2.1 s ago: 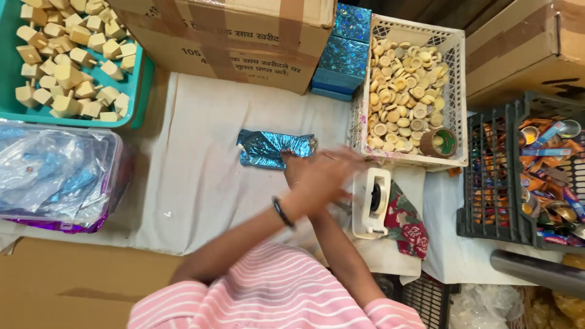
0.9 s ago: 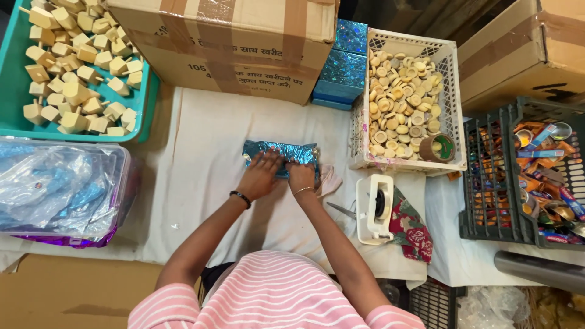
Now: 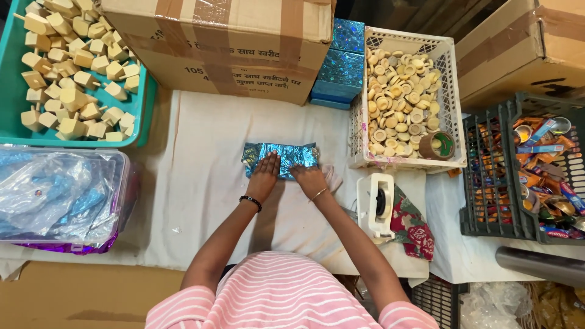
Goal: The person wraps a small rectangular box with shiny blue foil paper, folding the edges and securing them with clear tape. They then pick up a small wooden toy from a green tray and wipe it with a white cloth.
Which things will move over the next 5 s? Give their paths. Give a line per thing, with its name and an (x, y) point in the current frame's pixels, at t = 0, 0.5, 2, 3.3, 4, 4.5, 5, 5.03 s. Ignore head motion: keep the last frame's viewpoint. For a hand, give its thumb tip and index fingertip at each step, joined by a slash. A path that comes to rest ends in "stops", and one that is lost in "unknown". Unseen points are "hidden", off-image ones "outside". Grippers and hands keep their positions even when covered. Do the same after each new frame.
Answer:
left hand: (272, 172)/(277, 155) (272, 171)/(277, 154) (274, 170)/(283, 155) (274, 172)/(280, 158) (272, 172)/(275, 168) (272, 172)/(278, 161) stops
right hand: (298, 174)/(291, 168) (323, 188)/(316, 184) (387, 225)/(388, 224) (385, 239)/(389, 237) (397, 220)/(419, 206) (291, 139)/(298, 119) (291, 144)/(291, 136) (292, 147)/(292, 138)

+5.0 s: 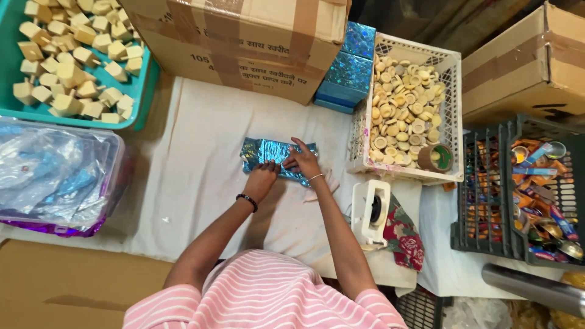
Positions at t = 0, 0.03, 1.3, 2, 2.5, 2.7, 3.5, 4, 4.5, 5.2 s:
box wrapped in shiny blue foil: (279, 158) (280, 157) (281, 157) (280, 157) (281, 158) (283, 158) (280, 178) (284, 178) (283, 176) (283, 172)
left hand: (272, 174)/(277, 165) (272, 174)/(277, 165) (273, 174)/(278, 164) (272, 174)/(278, 165) (273, 175)/(278, 165) (273, 175)/(280, 166) (276, 183)/(263, 164) (276, 186)/(273, 162) (274, 184)/(271, 161) (280, 176)/(277, 155)
right hand: (292, 146)/(292, 138) (292, 149)/(292, 140) (283, 171)/(308, 145) (284, 175)/(308, 144) (286, 181)/(307, 143) (287, 183)/(308, 146) (290, 186)/(294, 189) (306, 184)/(298, 158) (315, 175)/(314, 171) (287, 175)/(291, 160)

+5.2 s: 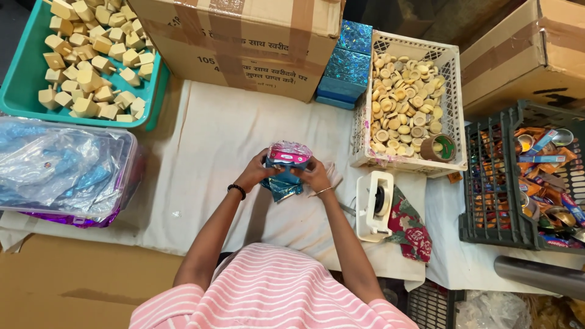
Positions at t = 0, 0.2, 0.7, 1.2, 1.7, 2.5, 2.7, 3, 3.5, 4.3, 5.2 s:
left hand: (283, 172)/(281, 152) (283, 170)/(281, 151) (283, 163)/(279, 156) (274, 138)/(269, 145) (272, 158)/(267, 155) (277, 172)/(256, 153) (275, 157)/(271, 150) (271, 151)/(269, 145) (286, 193)/(291, 177) (287, 193)/(289, 170) (291, 188)/(292, 165)
right hand: (290, 171)/(295, 158) (292, 167)/(294, 157) (293, 160)/(294, 159) (292, 161)/(296, 166) (292, 162)/(300, 169) (292, 163)/(297, 168) (291, 162)/(298, 168) (291, 162)/(296, 167) (292, 162)/(299, 168) (296, 157)/(296, 152) (302, 157)/(306, 154)

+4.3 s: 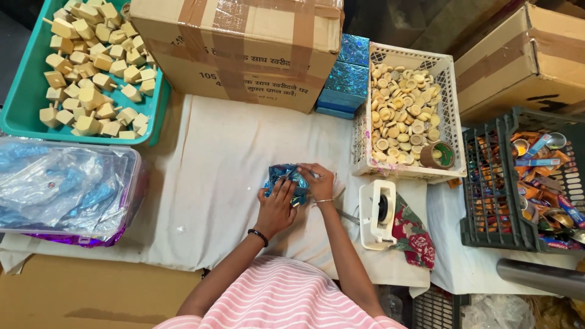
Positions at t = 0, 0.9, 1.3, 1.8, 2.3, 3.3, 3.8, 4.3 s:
left hand: (292, 206)/(293, 183) (296, 200)/(296, 178) (300, 195)/(300, 171) (299, 191)/(296, 171) (296, 185)/(296, 170) (294, 177)/(293, 174) (298, 179)/(294, 164) (294, 163)/(294, 165)
right hand: (299, 170)/(300, 164) (306, 171)/(310, 167) (321, 176)/(319, 163) (311, 187)/(303, 166) (315, 186)/(300, 168) (300, 179)/(299, 174) stops

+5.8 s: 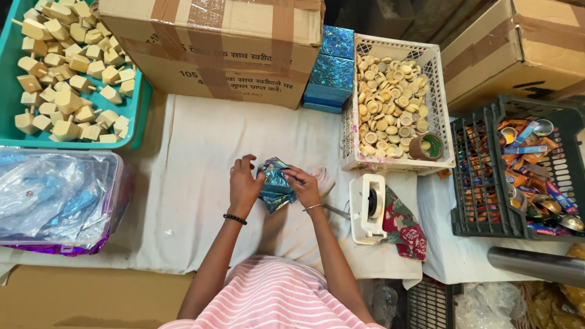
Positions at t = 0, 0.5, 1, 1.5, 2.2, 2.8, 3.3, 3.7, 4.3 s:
left hand: (261, 175)/(254, 157) (260, 169)/(255, 159) (262, 168)/(256, 161) (267, 167)/(260, 152) (275, 164)/(271, 166) (275, 172)/(272, 164) (274, 175)/(277, 163) (273, 170)/(277, 166) (274, 176)/(278, 170)
right hand: (286, 177)/(283, 171) (286, 177)/(283, 171) (286, 177)/(283, 171) (287, 175)/(294, 164) (290, 175)/(288, 167) (281, 174)/(289, 168) (282, 176)/(289, 170) stops

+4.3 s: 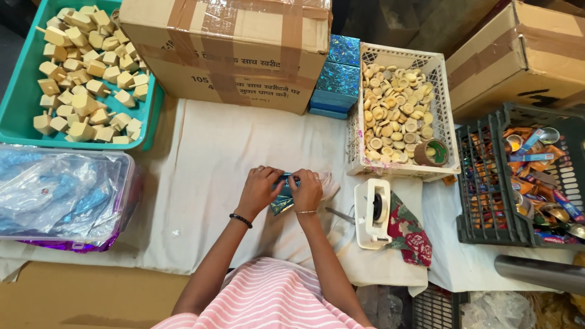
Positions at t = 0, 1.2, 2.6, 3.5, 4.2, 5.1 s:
right hand: (291, 177)/(295, 176) (379, 239)/(385, 235) (383, 248)/(387, 250) (391, 233)/(408, 224) (377, 229)/(394, 222) (310, 189)/(334, 172)

